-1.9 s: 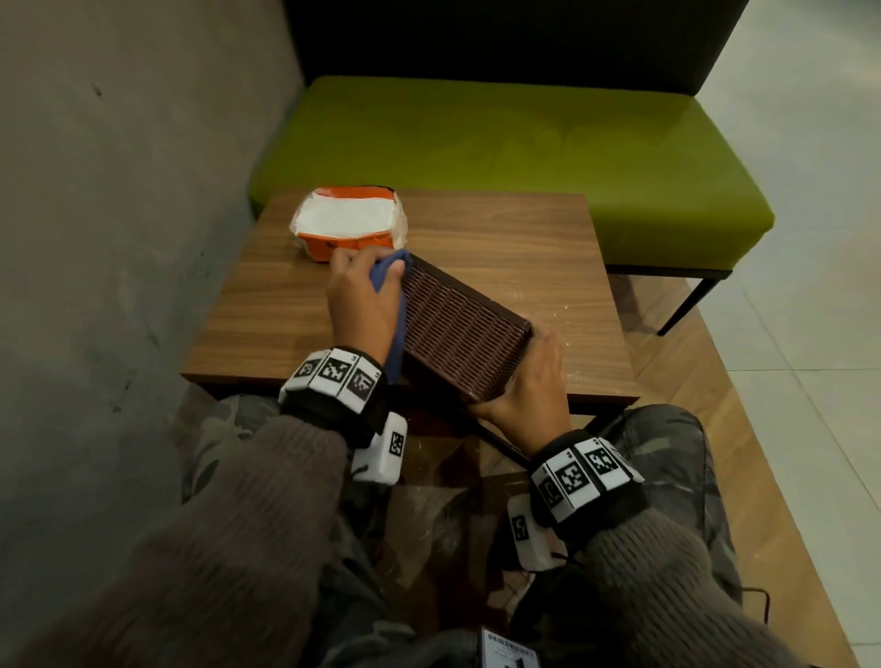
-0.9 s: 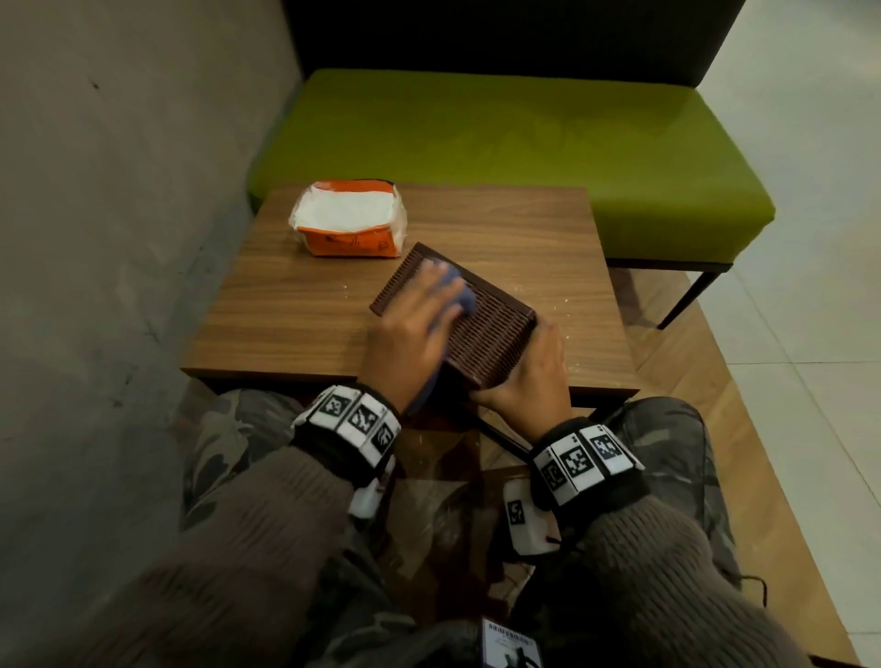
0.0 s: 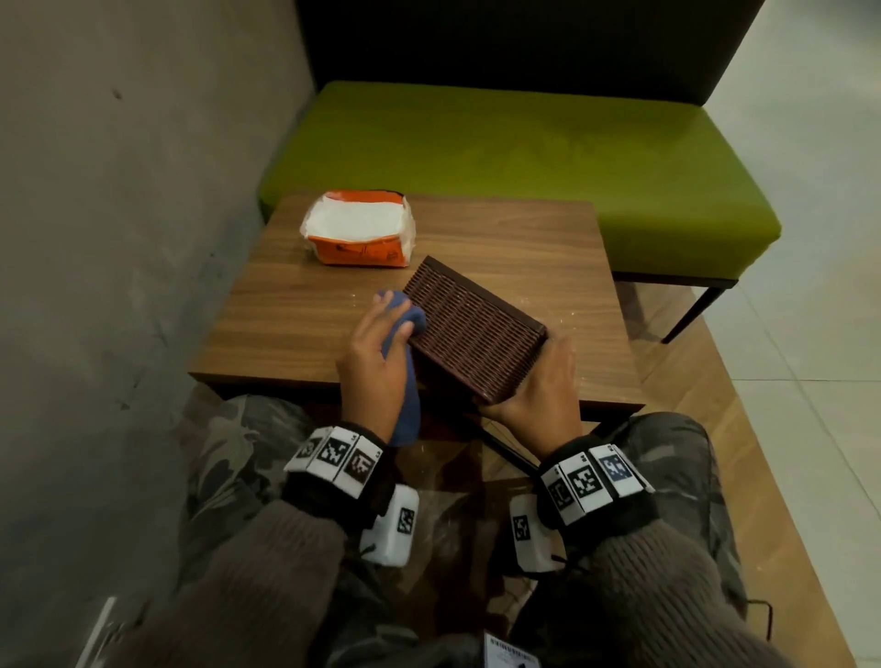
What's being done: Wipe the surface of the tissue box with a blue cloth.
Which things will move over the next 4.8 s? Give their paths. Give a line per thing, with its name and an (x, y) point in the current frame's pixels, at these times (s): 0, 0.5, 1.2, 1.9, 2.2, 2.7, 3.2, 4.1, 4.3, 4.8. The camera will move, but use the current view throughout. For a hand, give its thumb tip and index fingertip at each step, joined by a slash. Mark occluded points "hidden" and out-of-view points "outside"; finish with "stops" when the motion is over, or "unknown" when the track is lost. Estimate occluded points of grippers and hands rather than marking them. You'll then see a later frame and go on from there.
brown woven tissue box: (468, 332) (459, 319) (461, 328) (461, 332) (490, 300) (442, 292) (507, 311) (475, 328) (452, 321) (471, 329)
blue cloth: (406, 351) (507, 341) (480, 293) (402, 322) (368, 386) (410, 403) (375, 356) (461, 306) (483, 325) (434, 313)
left hand: (408, 328)/(406, 301) (541, 355)/(557, 331) (497, 297)/(500, 266) (383, 267)/(386, 271) (365, 319)/(396, 339) (450, 321)/(401, 281) (393, 285)/(367, 259) (469, 290)/(470, 273) (512, 313)/(520, 290) (440, 264)/(446, 240)
right hand: (471, 399)/(533, 324) (473, 391)/(531, 329) (467, 398)/(527, 329) (466, 398)/(523, 327) (479, 367)/(560, 304) (461, 380)/(550, 285) (486, 367)/(558, 298) (452, 381)/(511, 297) (457, 374)/(505, 303) (460, 391)/(512, 301)

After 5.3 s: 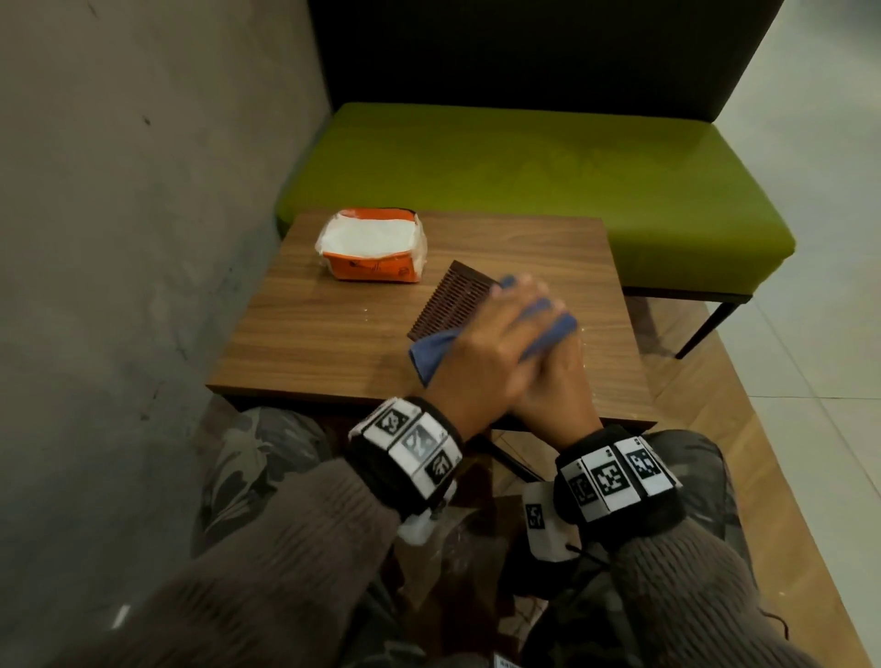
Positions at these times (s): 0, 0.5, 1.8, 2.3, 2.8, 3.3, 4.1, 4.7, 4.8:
brown woven tissue box: (471, 314) (463, 310) (504, 311) (473, 313) (477, 329) (493, 342) (460, 337) (487, 356) (490, 355)
blue cloth: (489, 335) (484, 328) (398, 403) (426, 404) (423, 421) (379, 311) (467, 358) (405, 334) (422, 336)
left hand: (528, 338)/(549, 300) (525, 335)/(549, 302) (392, 315)/(426, 356) (433, 314)/(441, 322) (444, 345)/(447, 352) (373, 272)/(359, 258) (540, 357)/(549, 323) (460, 308)/(465, 279) (478, 329)/(489, 298)
right hand: (478, 353)/(522, 300) (475, 376)/(524, 301) (483, 381)/(561, 308) (471, 388)/(596, 284) (479, 394)/(553, 316) (495, 403)/(562, 323) (488, 394)/(543, 331) (482, 412)/(541, 336) (484, 412)/(543, 336)

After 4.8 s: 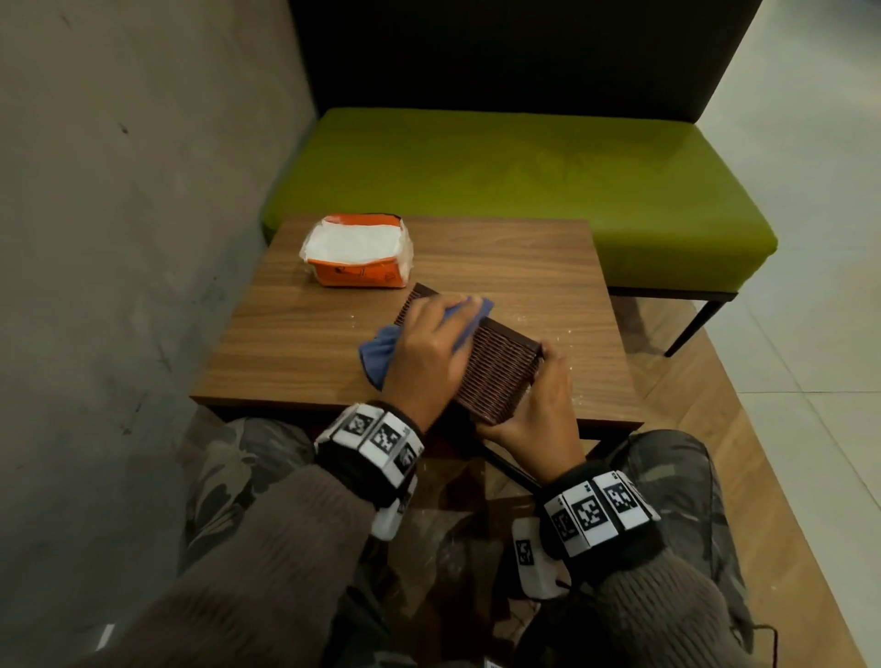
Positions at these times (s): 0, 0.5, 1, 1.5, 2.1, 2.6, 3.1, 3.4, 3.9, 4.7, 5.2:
brown woven tissue box: (475, 359) (473, 358) (447, 338) (461, 347) (479, 336) (485, 349) (480, 349) (487, 339) (463, 315) (502, 334) (468, 345)
blue cloth: (406, 343) (388, 346) (467, 360) (424, 339) (451, 392) (462, 368) (427, 346) (385, 384) (425, 417) (371, 362) (451, 337)
left hand: (462, 334)/(472, 303) (444, 327)/(450, 294) (532, 366)/(546, 333) (479, 346)/(495, 316) (478, 412)/(506, 384) (459, 330)/(469, 295) (424, 297)/(422, 275) (367, 328)/(378, 339) (459, 337)/(350, 291) (369, 295)/(347, 282) (505, 320)/(499, 301)
right hand: (470, 418)/(527, 340) (469, 418)/(529, 339) (480, 382)/(528, 336) (466, 410)/(523, 336) (480, 401)/(546, 336) (478, 408)/(544, 334) (479, 418)/(540, 339) (480, 409)/(549, 341) (473, 403)/(541, 331) (487, 390)/(555, 318) (459, 397)/(516, 316)

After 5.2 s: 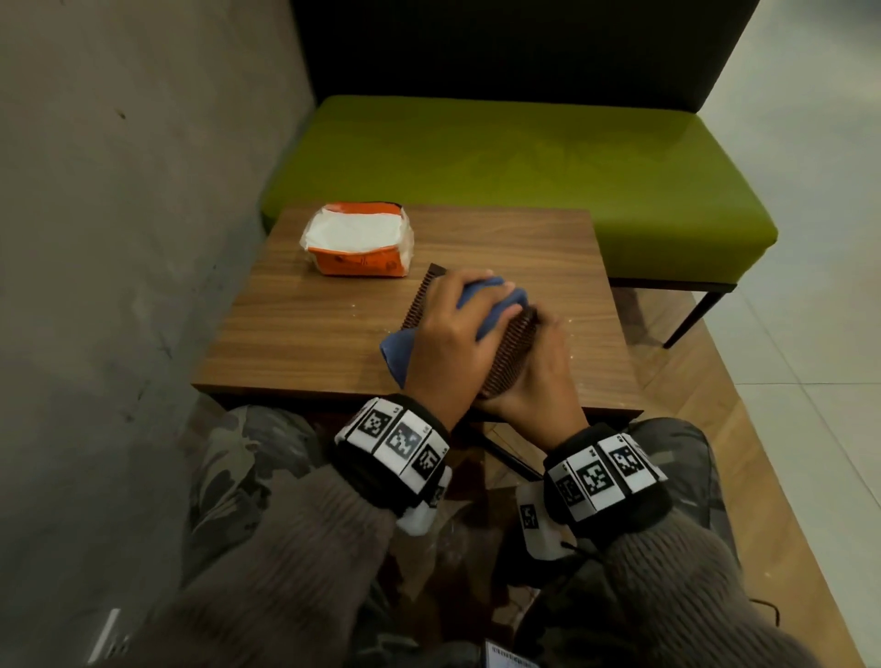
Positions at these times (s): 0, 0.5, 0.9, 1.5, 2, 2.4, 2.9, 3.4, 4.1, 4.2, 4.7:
brown woven tissue box: (471, 332) (468, 340) (473, 333) (476, 317) (479, 319) (482, 316) (465, 306) (481, 322) (513, 290) (488, 304) (461, 334)
blue cloth: (454, 324) (425, 306) (443, 321) (448, 356) (419, 369) (413, 354) (522, 341) (428, 338) (403, 395) (402, 391) (376, 416)
left hand: (509, 307)/(502, 288) (440, 260)/(429, 254) (491, 301)/(497, 274) (497, 359)/(512, 332) (437, 325)/(448, 297) (422, 332)/(422, 305) (554, 307)/(559, 286) (426, 284)/(424, 292) (399, 305)/(445, 345) (396, 275)/(446, 323) (412, 322)/(434, 352)
right hand: (462, 383)/(518, 303) (462, 394)/(515, 311) (458, 381)/(514, 306) (474, 383)/(530, 303) (476, 382)/(529, 297) (473, 378)/(529, 296) (491, 337)/(531, 291) (461, 380)/(527, 305) (492, 358)/(574, 284) (476, 363)/(551, 290) (470, 401)/(489, 321)

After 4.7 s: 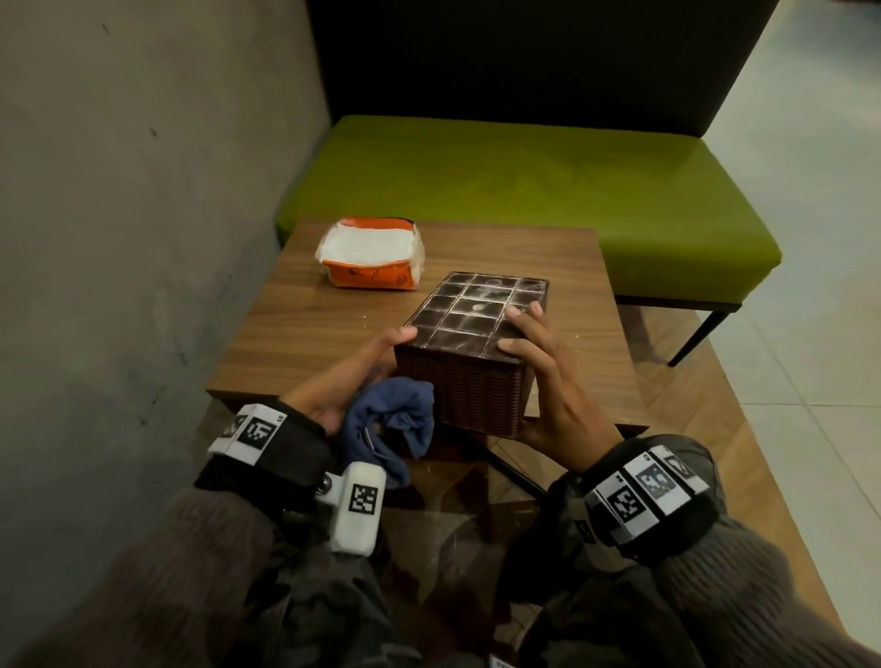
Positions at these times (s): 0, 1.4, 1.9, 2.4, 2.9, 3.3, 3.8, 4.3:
brown woven tissue box: (472, 346) (498, 330) (500, 325) (491, 327) (484, 326) (487, 323) (495, 342) (502, 348)
blue cloth: (388, 424) (456, 380) (482, 408) (481, 400) (487, 371) (487, 389) (483, 406) (465, 384)
left hand: (425, 333)/(445, 363) (453, 403)/(474, 359) (477, 423)/(498, 380) (475, 409)/(484, 382) (490, 373)/(495, 345) (488, 394)/(494, 369) (485, 415)/(496, 385) (465, 397)/(475, 363)
right hand: (479, 412)/(500, 334) (526, 347)/(558, 347) (531, 349)/(568, 350) (532, 358)/(562, 340) (520, 361)/(553, 346) (530, 345)/(559, 335) (560, 338)/(574, 330) (568, 345)/(575, 340)

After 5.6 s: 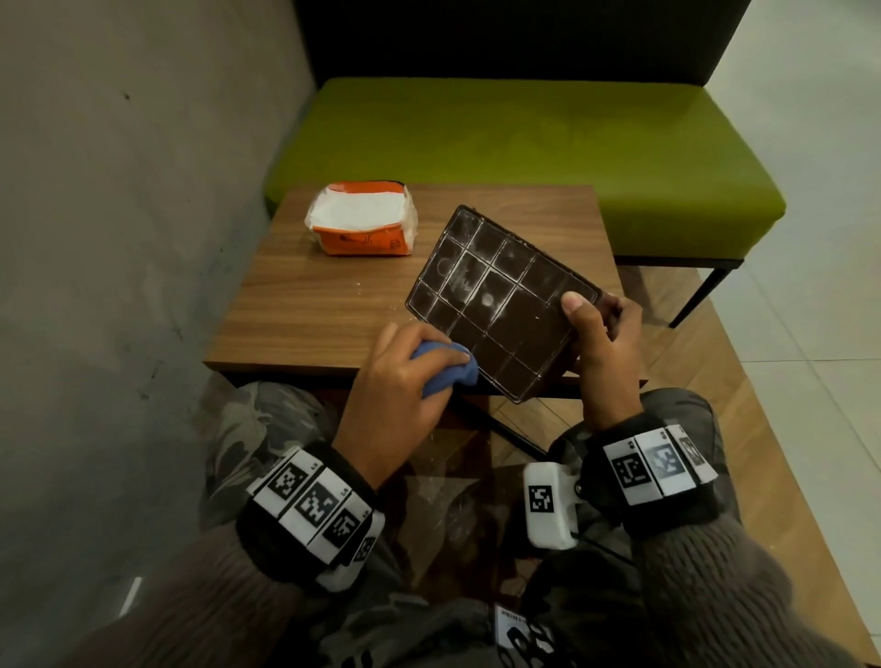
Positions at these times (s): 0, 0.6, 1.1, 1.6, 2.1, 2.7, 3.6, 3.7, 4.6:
brown woven tissue box: (502, 303) (488, 311) (490, 304) (487, 297) (491, 308) (481, 342) (531, 280) (535, 280) (518, 280)
blue cloth: (447, 368) (458, 355) (420, 280) (489, 336) (413, 285) (376, 351) (414, 384) (397, 357) (460, 343)
left hand: (457, 378)/(465, 356) (460, 364)/(475, 337) (418, 300)/(424, 255) (472, 353)/(496, 315) (403, 307)/(417, 260) (382, 298)/(394, 304) (414, 310)/(433, 319) (376, 293)/(383, 299) (466, 354)/(474, 317)
right hand: (571, 296)/(588, 291) (551, 303)/(566, 295) (550, 296)/(562, 293) (554, 288)/(558, 290) (556, 297)/(554, 301) (555, 323)/(550, 313) (532, 303)/(531, 312) (537, 301)/(542, 311) (527, 312)/(556, 295)

